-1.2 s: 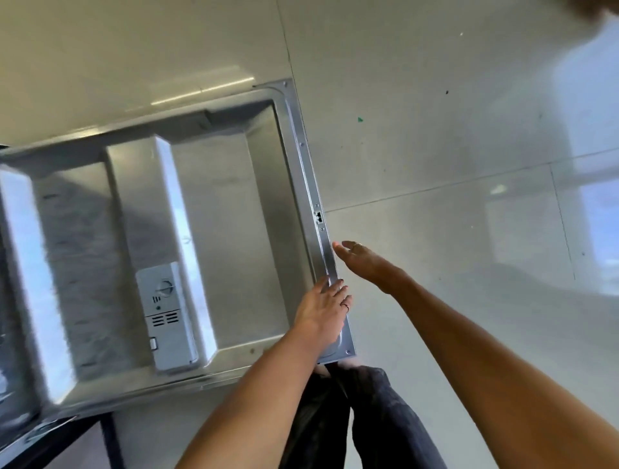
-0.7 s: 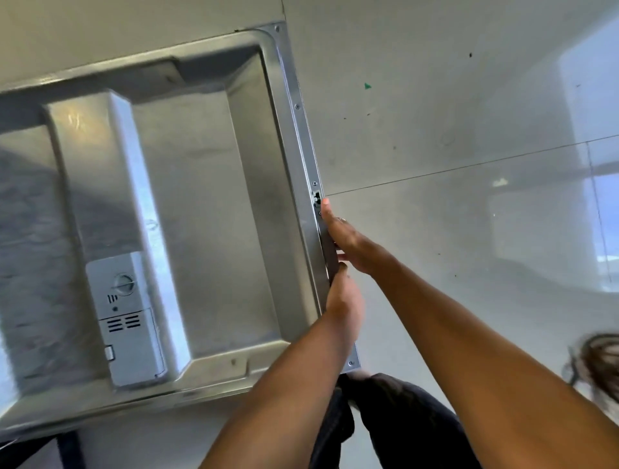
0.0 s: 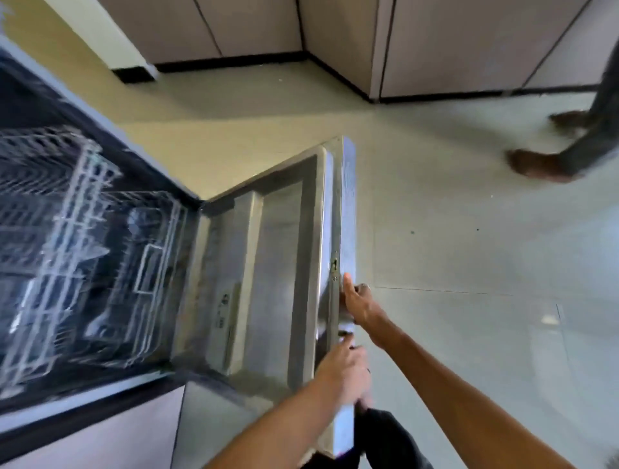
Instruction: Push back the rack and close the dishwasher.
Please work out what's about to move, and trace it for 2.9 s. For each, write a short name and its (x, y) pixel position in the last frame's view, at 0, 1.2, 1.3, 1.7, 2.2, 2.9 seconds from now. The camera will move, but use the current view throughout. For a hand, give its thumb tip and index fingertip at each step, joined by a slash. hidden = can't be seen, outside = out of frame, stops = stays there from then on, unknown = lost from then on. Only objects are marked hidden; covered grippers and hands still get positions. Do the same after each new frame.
stainless steel dishwasher door: (271, 290) (33, 213) (40, 210) (7, 192) (7, 198) (9, 192)
left hand: (351, 385)/(344, 386) (46, 355)/outside (48, 341)/outside (15, 287)/outside outside outside
right hand: (339, 270)/(346, 306) (108, 177)/outside (104, 178)/outside (71, 147)/outside (15, 143)/outside outside

